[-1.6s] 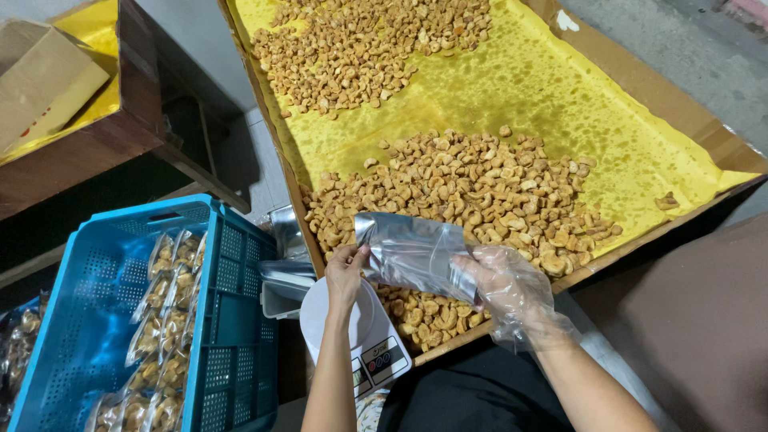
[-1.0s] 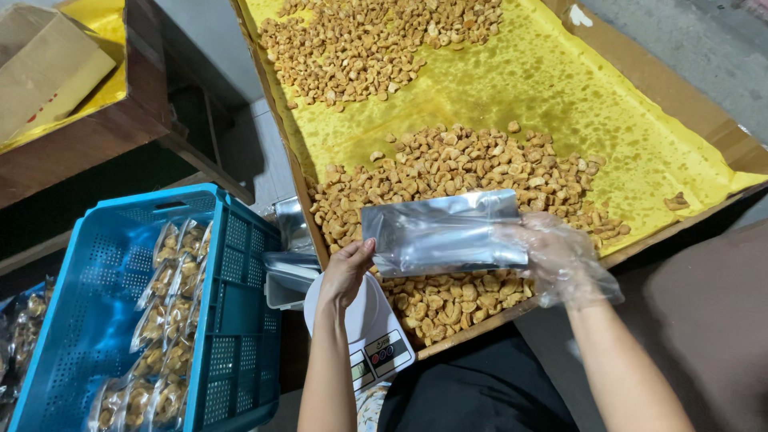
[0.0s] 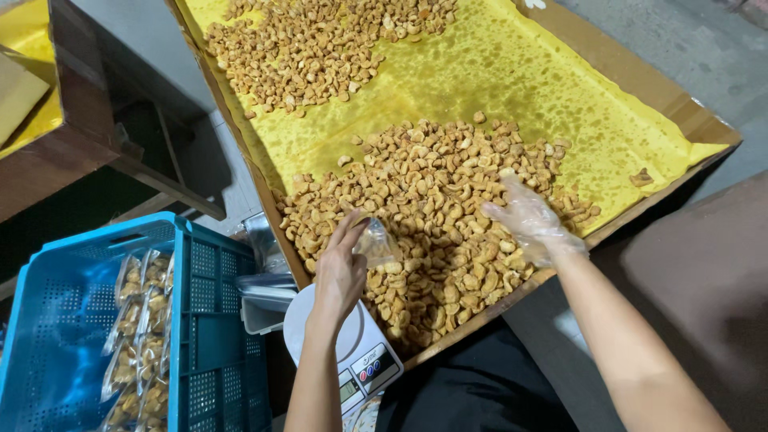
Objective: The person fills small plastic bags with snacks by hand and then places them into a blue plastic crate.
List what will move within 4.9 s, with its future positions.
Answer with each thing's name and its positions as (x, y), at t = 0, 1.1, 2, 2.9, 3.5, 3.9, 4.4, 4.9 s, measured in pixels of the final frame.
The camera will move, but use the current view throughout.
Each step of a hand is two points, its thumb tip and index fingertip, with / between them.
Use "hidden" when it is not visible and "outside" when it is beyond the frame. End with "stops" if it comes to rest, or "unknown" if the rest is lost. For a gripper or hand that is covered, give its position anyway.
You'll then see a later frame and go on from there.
clear and silver zip pouch: (377, 244) (363, 246) (390, 237) (367, 226) (368, 230) (377, 231) (393, 228) (390, 218)
handful of golden snacks: hidden hidden hidden hidden hidden (422, 188) (377, 174) hidden
left hand: (352, 259)/(365, 223) (347, 268)/(354, 222) (399, 217)/(389, 192) (343, 227)/(337, 193) (344, 239)/(336, 199) (362, 239)/(354, 197) (383, 211)/(368, 182) (370, 215)/(371, 182)
right hand: (482, 196)/(505, 182) (453, 245)/(427, 231) (398, 149)/(391, 131) (484, 259)/(509, 213) (436, 250)/(435, 223) (422, 160)/(411, 162) (416, 140)/(379, 126) (385, 133)/(369, 120)

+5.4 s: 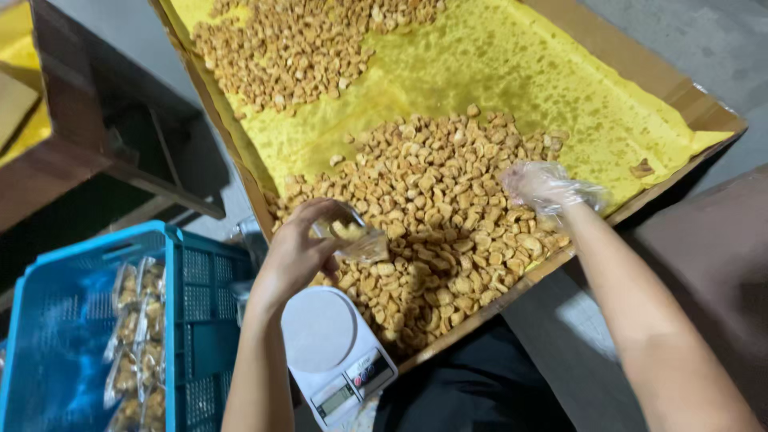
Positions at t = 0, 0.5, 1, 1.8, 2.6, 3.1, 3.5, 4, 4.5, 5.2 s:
clear and silver zip pouch: (354, 239) (353, 231) (362, 223) (372, 215) (350, 230) (359, 225) (364, 231) (373, 229) (300, 294) (260, 369)
left hand: (340, 243)/(342, 214) (332, 242)/(340, 204) (340, 236)/(343, 193) (345, 212)/(351, 177) (320, 240)/(330, 203) (334, 231)/(341, 195) (344, 238)/(354, 203) (341, 220)/(349, 190) (269, 315)/(275, 269) (214, 392)/(220, 386)
right hand: (505, 182)/(503, 181) (473, 208)/(474, 175) (456, 165)/(468, 147) (363, 144)/(358, 126) (499, 190)/(486, 178) (472, 193)/(468, 177) (441, 177)/(430, 169) (350, 191)/(340, 171) (397, 233)/(392, 215) (402, 267)/(398, 249)

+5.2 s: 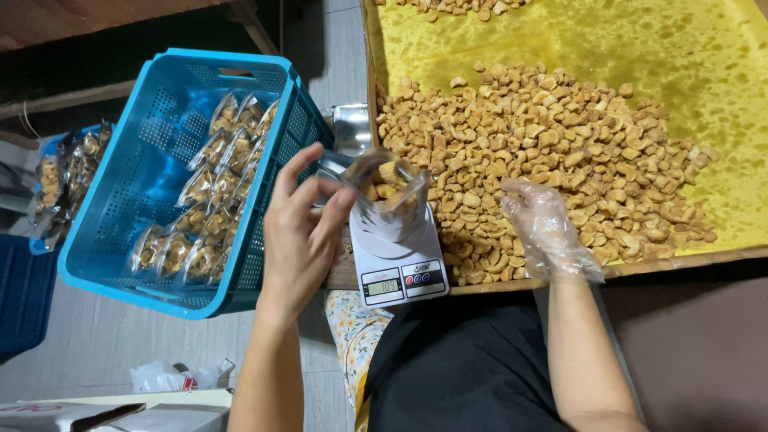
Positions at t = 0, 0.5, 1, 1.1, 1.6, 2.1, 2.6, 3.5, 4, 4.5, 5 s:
clear and silver zip pouch: (389, 199) (390, 196) (390, 196) (390, 196) (390, 196) (390, 196) (405, 182) (404, 73) (395, 95) (402, 124) (366, 166)
left hand: (346, 197)/(343, 201) (331, 247)/(259, 177) (326, 243)/(268, 182) (328, 245)/(270, 185) (322, 251)/(271, 196) (321, 257)/(269, 194) (398, 196)/(393, 190) (426, 129)/(350, 34) (413, 121)/(312, 36) (391, 138)/outside (341, 102)/(328, 103)
right hand: (501, 199)/(502, 184) (506, 200)/(507, 187) (505, 185)/(495, 185) (502, 201)/(491, 190) (483, 166)/(478, 153) (435, 129)/(420, 121) (462, 228)/(461, 206) (457, 158)/(439, 143) (449, 154)/(429, 141) (454, 171)/(435, 148) (447, 205)/(416, 209)

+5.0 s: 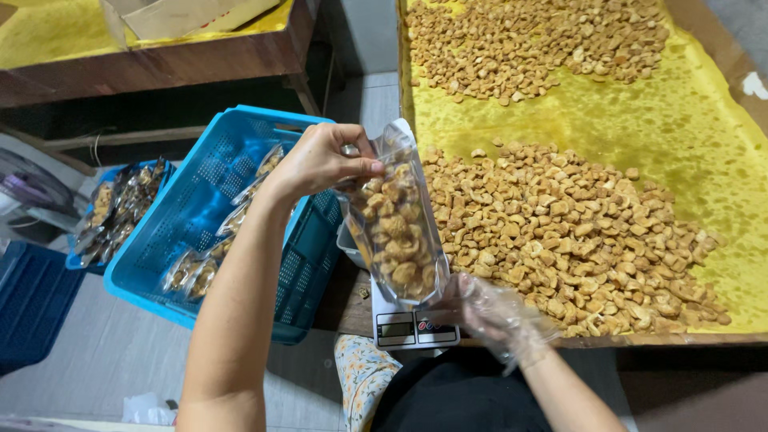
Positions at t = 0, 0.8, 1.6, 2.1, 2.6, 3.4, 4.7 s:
clear and silver zip pouch: (396, 222) (406, 372) (373, 389) (311, 392) (52, 184) (177, 227) (284, 206)
left hand: (381, 169)/(370, 168) (395, 311)/(394, 278) (346, 340)/(331, 328) (309, 342)/(325, 334) (134, 220)/(132, 185) (207, 255)/(189, 249) (373, 218)/(379, 214)
right hand: (463, 264)/(435, 265) (425, 300)/(430, 306) (403, 311)/(396, 304) (350, 315)/(345, 309) (170, 174)/(145, 174) (225, 217)/(210, 215) (541, 236)/(539, 225)

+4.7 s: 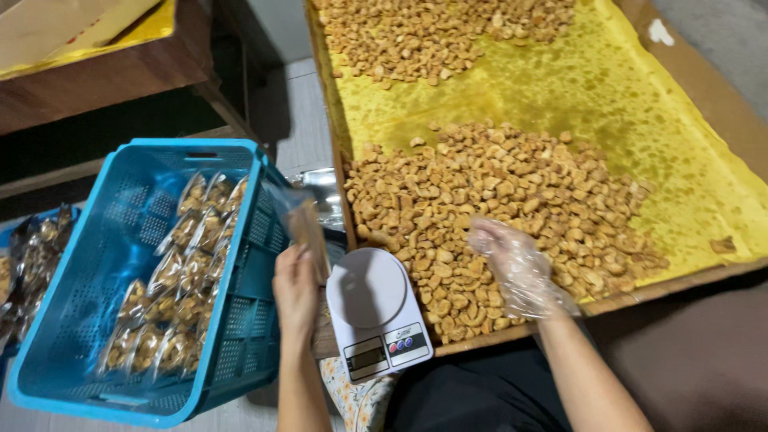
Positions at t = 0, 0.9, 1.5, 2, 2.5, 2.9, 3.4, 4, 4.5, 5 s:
clear and silver zip pouch: (300, 228) (448, 208) (457, 213) (459, 211) (477, 213) (467, 235) (458, 232) (474, 230) (482, 205) (474, 233)
left hand: (302, 255)/(309, 247) (452, 261)/(463, 247) (467, 255)/(477, 250) (444, 253)/(454, 207) (448, 245)/(428, 199) (396, 227)/(394, 215) (403, 214)/(396, 208) (400, 216)/(406, 220) (543, 321)/(539, 311) (420, 233)/(407, 204)
right hand: (479, 237)/(475, 223) (474, 260)/(478, 256) (483, 257)/(479, 261) (486, 227)/(478, 228) (478, 239)/(476, 215) (530, 237)/(527, 234) (512, 245)/(502, 236) (528, 242)/(522, 228) (498, 230)/(500, 218) (518, 256)/(511, 243)

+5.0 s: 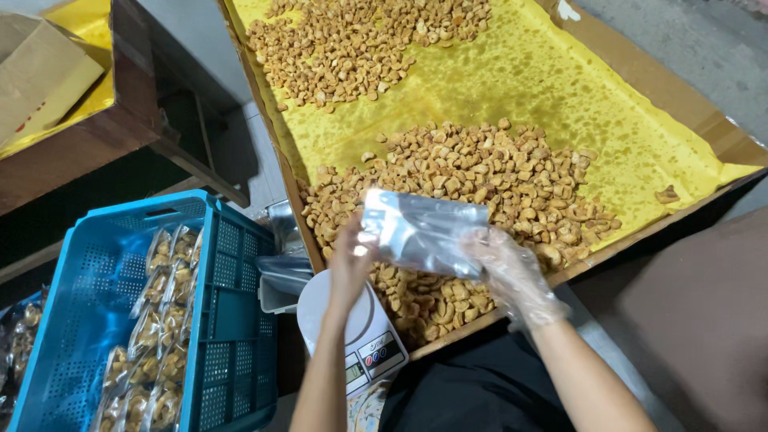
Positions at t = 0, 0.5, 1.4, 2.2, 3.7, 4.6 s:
clear and silver zip pouch: (425, 234) (418, 250) (437, 240) (351, 226) (414, 215) (412, 206)
handful of golden snacks: hidden hidden hidden hidden (430, 140) (409, 210)
left hand: (375, 244)/(359, 219) (372, 238)/(376, 235) (376, 237)/(370, 226) (328, 247)/(342, 205) (413, 212)/(407, 180) (402, 204)/(395, 175)
right hand: (467, 248)/(462, 237) (465, 267)/(465, 264) (461, 249)/(454, 246) (424, 167)/(444, 143) (441, 115)/(426, 109) (419, 137)/(405, 142)

